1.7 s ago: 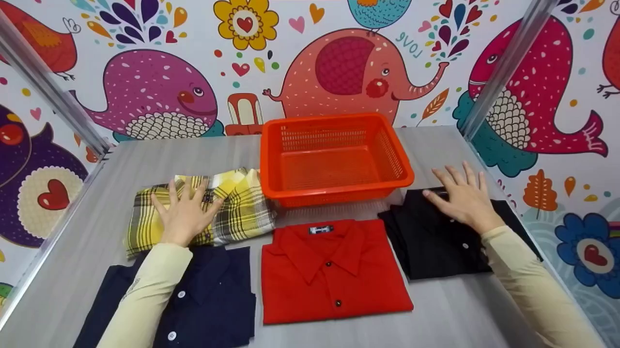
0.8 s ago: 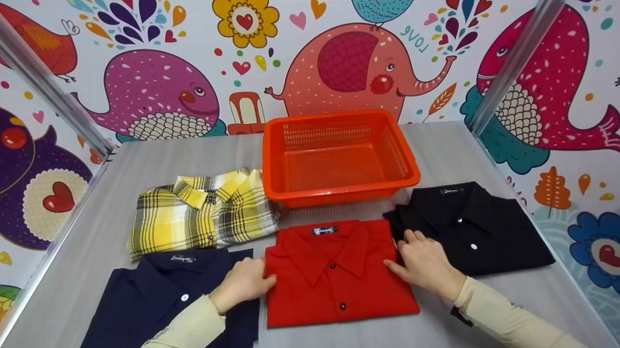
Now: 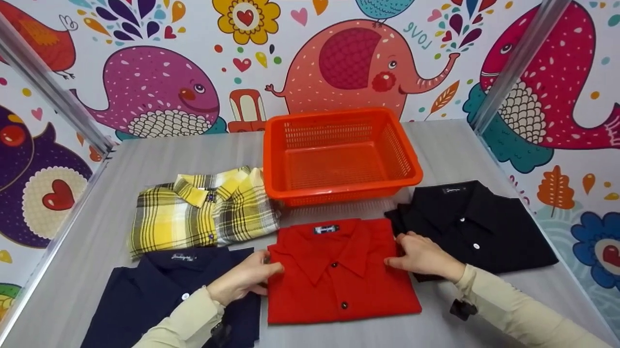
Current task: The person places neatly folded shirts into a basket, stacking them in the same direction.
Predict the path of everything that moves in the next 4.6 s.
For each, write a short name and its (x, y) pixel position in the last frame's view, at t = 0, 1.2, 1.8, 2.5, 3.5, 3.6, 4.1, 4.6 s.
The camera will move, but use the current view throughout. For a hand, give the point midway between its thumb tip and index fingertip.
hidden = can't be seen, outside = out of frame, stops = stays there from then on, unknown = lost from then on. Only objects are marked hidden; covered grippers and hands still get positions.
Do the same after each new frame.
red folded shirt: (342, 273) (341, 273) (338, 271) (341, 245) (347, 177) (345, 173) (344, 153) (344, 147)
left hand: (275, 267) (279, 270) (271, 267) (276, 243) (282, 171) (283, 167) (286, 146) (293, 140)
right hand: (392, 262) (387, 250) (386, 251) (394, 228) (399, 163) (399, 158) (393, 132) (392, 122)

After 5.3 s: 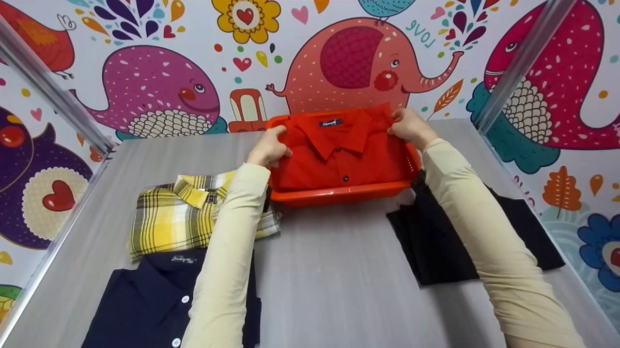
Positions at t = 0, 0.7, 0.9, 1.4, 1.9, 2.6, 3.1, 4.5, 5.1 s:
red folded shirt: (341, 152) (334, 168) stops
navy folded shirt: (177, 302) (177, 302) (177, 302) (177, 302) (177, 302) (177, 302) (177, 302) (177, 302) (161, 310)
left hand: (288, 144) (274, 149) (268, 148) (251, 158) (262, 171) (245, 192) (240, 210) (139, 260) (112, 304)
right hand: (389, 129) (399, 129) (402, 132) (404, 144) (386, 158) (364, 183) (337, 213) (275, 293) (264, 304)

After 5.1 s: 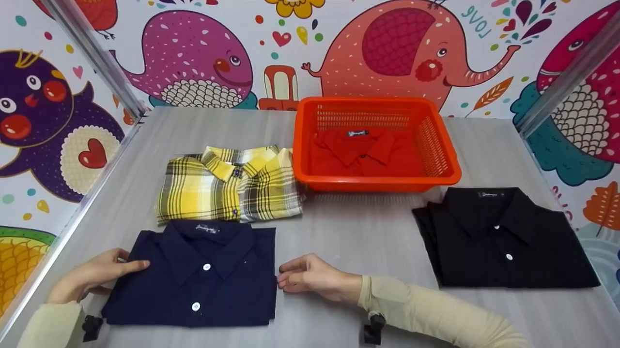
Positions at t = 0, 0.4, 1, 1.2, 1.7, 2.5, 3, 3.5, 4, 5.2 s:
navy folded shirt: (198, 276) (201, 276) (220, 279) (228, 277) (250, 276) (299, 269) (323, 264) (334, 252) (348, 226) (371, 176)
left hand: (138, 263) (143, 263) (159, 267) (164, 266) (181, 263) (231, 251) (254, 241) (267, 225) (283, 200) (304, 159)
right hand: (281, 282) (273, 285) (278, 274) (286, 263) (296, 264) (349, 254) (369, 252) (384, 244) (398, 223) (423, 168)

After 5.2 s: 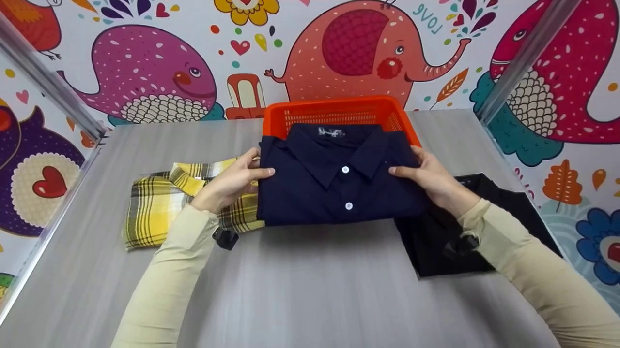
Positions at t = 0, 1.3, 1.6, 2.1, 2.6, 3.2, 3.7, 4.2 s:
navy folded shirt: (341, 178) (346, 140) (346, 140) (343, 154) stops
left hand: (273, 167) (282, 132) (284, 132) (263, 135) (238, 159) (235, 176) (233, 193) (249, 209)
right hand: (391, 165) (391, 121) (392, 119) (409, 126) (420, 149) (436, 164) (448, 184) (459, 199)

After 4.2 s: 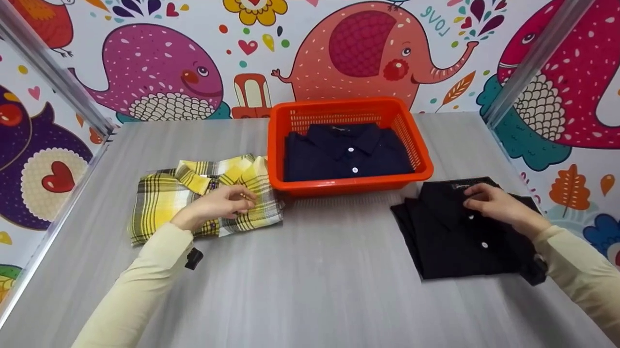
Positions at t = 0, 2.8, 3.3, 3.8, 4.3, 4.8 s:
black folded shirt: (470, 232) (469, 233) (467, 233) (456, 239) (431, 248) (413, 252)
left hand: (254, 207) (407, 240) (407, 234) (390, 233) (364, 237) (344, 240)

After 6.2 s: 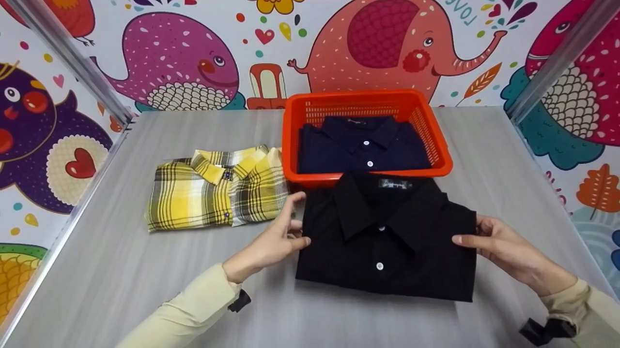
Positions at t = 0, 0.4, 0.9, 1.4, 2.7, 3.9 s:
black folded shirt: (386, 240) (384, 214) (380, 174) (377, 144) (368, 133) (364, 144)
left hand: (309, 222) (305, 197) (301, 164) (301, 136) (303, 120) (266, 153)
right hand: (451, 237) (452, 213) (440, 170) (434, 132) (418, 111) (438, 133)

